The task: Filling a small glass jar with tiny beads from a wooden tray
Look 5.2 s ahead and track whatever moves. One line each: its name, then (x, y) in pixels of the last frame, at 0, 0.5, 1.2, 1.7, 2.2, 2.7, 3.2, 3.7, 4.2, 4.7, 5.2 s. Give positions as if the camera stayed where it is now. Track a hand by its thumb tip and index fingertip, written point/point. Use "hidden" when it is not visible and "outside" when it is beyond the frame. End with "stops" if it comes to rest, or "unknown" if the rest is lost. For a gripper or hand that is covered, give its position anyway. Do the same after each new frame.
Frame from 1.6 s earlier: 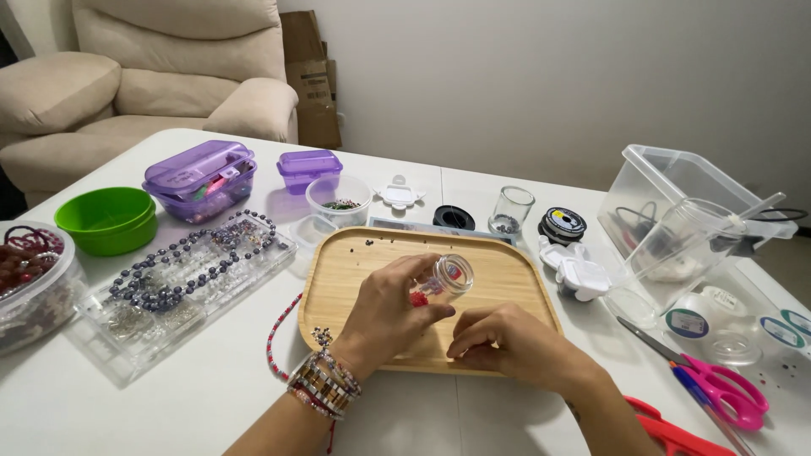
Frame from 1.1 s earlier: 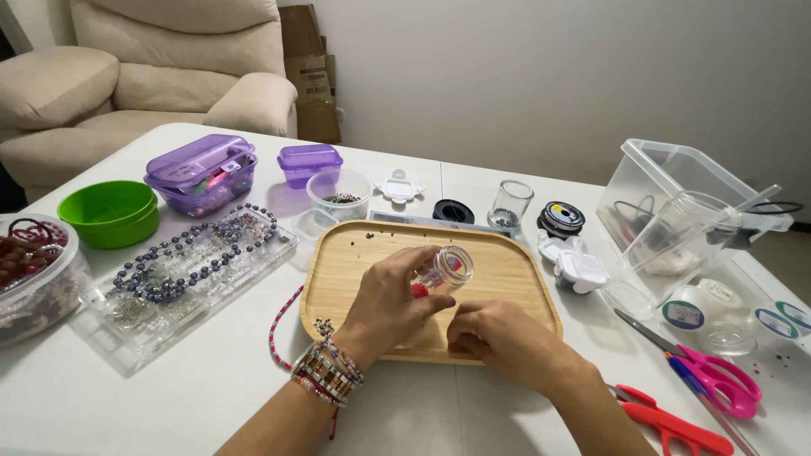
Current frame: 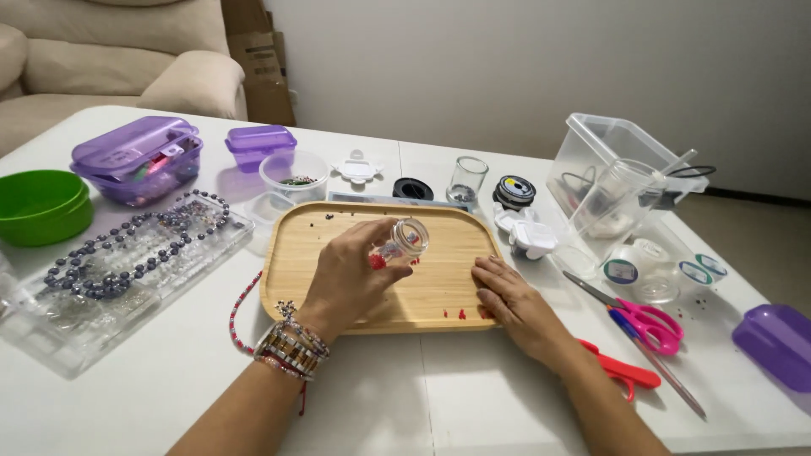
small clear glass jar: (400, 243) (397, 241) (335, 199) (322, 195) (322, 196) (272, 175) (231, 166) (277, 170) (337, 193) (348, 203) (398, 240)
left hand: (413, 270)/(398, 223) (410, 268)/(391, 221) (366, 224)/(334, 180) (347, 216)/(315, 173) (347, 217)/(318, 173) (305, 191)/(264, 151) (271, 178)/(221, 141) (309, 188)/(267, 149) (358, 218)/(333, 171) (368, 225)/(341, 177) (410, 269)/(398, 217)
right hand: (484, 291)/(468, 270) (464, 287)/(452, 282) (470, 275)/(464, 278) (472, 317)/(462, 319) (460, 312)/(452, 318) (419, 239)/(420, 236) (307, 163)/(304, 164) (360, 231)/(344, 232) (379, 314)/(375, 316) (389, 310)/(400, 317) (424, 225)/(419, 226)

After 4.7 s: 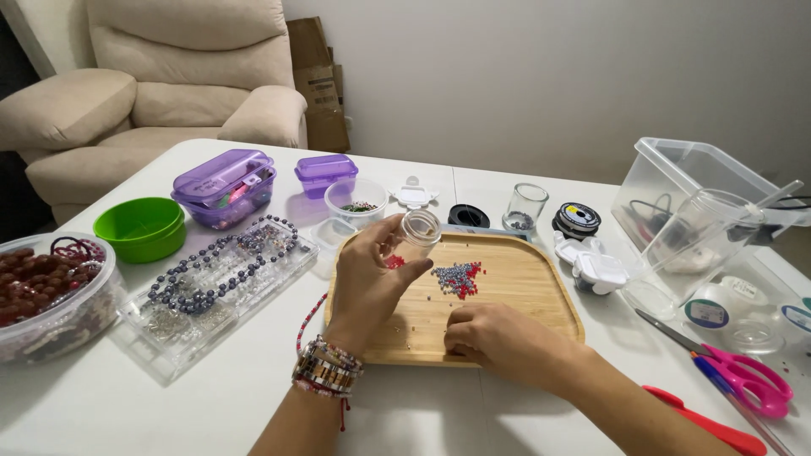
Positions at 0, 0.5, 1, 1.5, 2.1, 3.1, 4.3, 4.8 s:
small clear glass jar: (412, 239) (460, 277) (472, 282) stops
left hand: (431, 263)/(406, 214) (473, 308)/(460, 254) (476, 314)/(467, 262) (484, 315)/(471, 263) stops
right hand: (449, 349)/(460, 357) (490, 265)/(486, 267) (504, 344)/(502, 339) (507, 351)/(497, 357) (518, 273)/(512, 274) (536, 287)/(529, 274) (566, 359)/(554, 369) (567, 363)/(555, 361)

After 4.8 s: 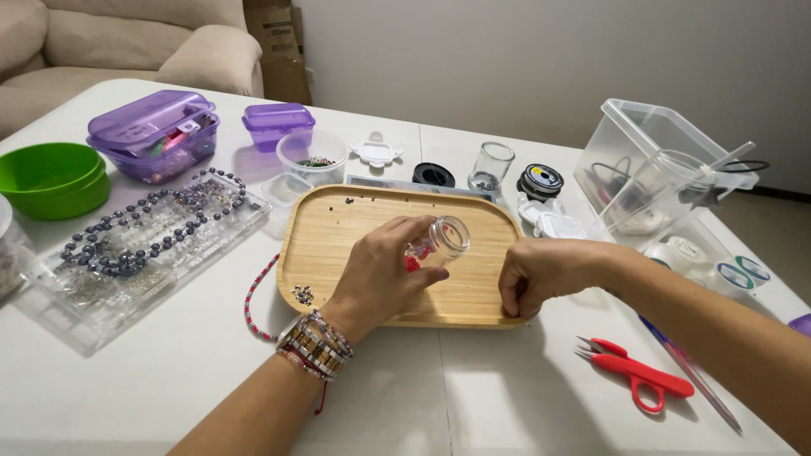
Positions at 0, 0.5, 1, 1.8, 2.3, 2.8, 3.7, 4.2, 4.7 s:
tiny red bead: hidden hidden hidden hidden hidden (574, 292) (597, 309) (581, 259) hidden
right hand: (525, 319)/(514, 317) (514, 258)/(506, 246) (454, 227)/(449, 233) (497, 325)/(488, 329) (472, 233)/(455, 194) (597, 264)/(582, 254) (602, 317)/(593, 308) (573, 268)/(572, 266) (467, 239)/(465, 239)

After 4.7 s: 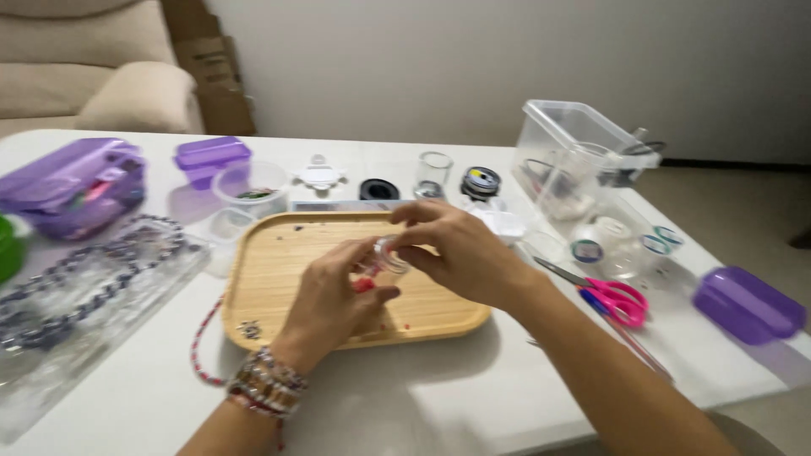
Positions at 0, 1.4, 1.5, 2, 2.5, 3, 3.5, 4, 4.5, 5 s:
small clear glass jar: (384, 261) (348, 237) (351, 238) (350, 239) (349, 242) (312, 223) (323, 229) (335, 238) (350, 245) (348, 242)
left hand: (398, 294)/(386, 238) (369, 262)/(338, 217) (370, 266)/(339, 219) (373, 267)/(346, 221) (370, 265)/(343, 222) (338, 247)/(302, 207) (348, 256)/(315, 211) (357, 262)/(328, 218) (367, 270)/(344, 223) (367, 270)/(342, 223)
right hand: (401, 252)/(401, 252) (420, 331)/(409, 335) (421, 331)/(411, 332) (405, 234)/(388, 211) (366, 213)/(335, 177) (408, 240)/(383, 218) (408, 253)/(387, 228) (393, 231)/(381, 200) (390, 240)/(381, 211) (393, 269)/(371, 235)

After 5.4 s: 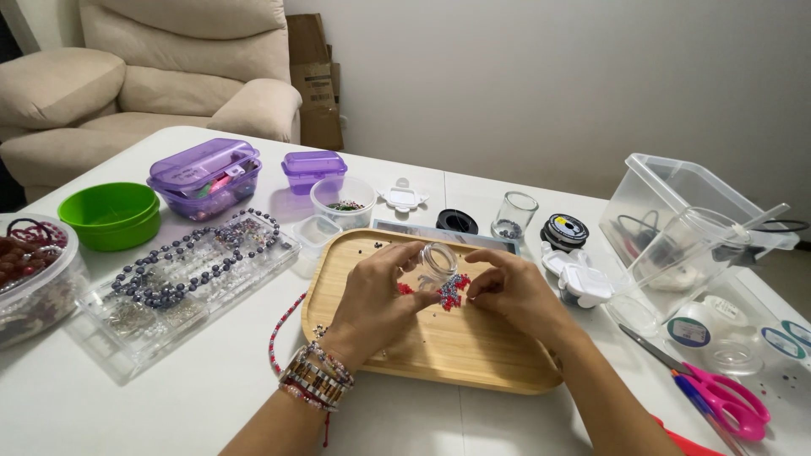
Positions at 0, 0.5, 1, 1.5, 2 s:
small clear glass jar: (430, 267) (429, 267) (438, 276) (413, 254) (414, 255)
left hand: (442, 297)/(427, 249) (442, 298)/(428, 251) (446, 309)/(438, 257) (431, 277)/(407, 231) (429, 276)/(408, 229)
right hand: (478, 306)/(460, 262) (472, 302)/(461, 263) (454, 274)/(447, 244) (454, 307)/(440, 277) (455, 309)/(438, 281)

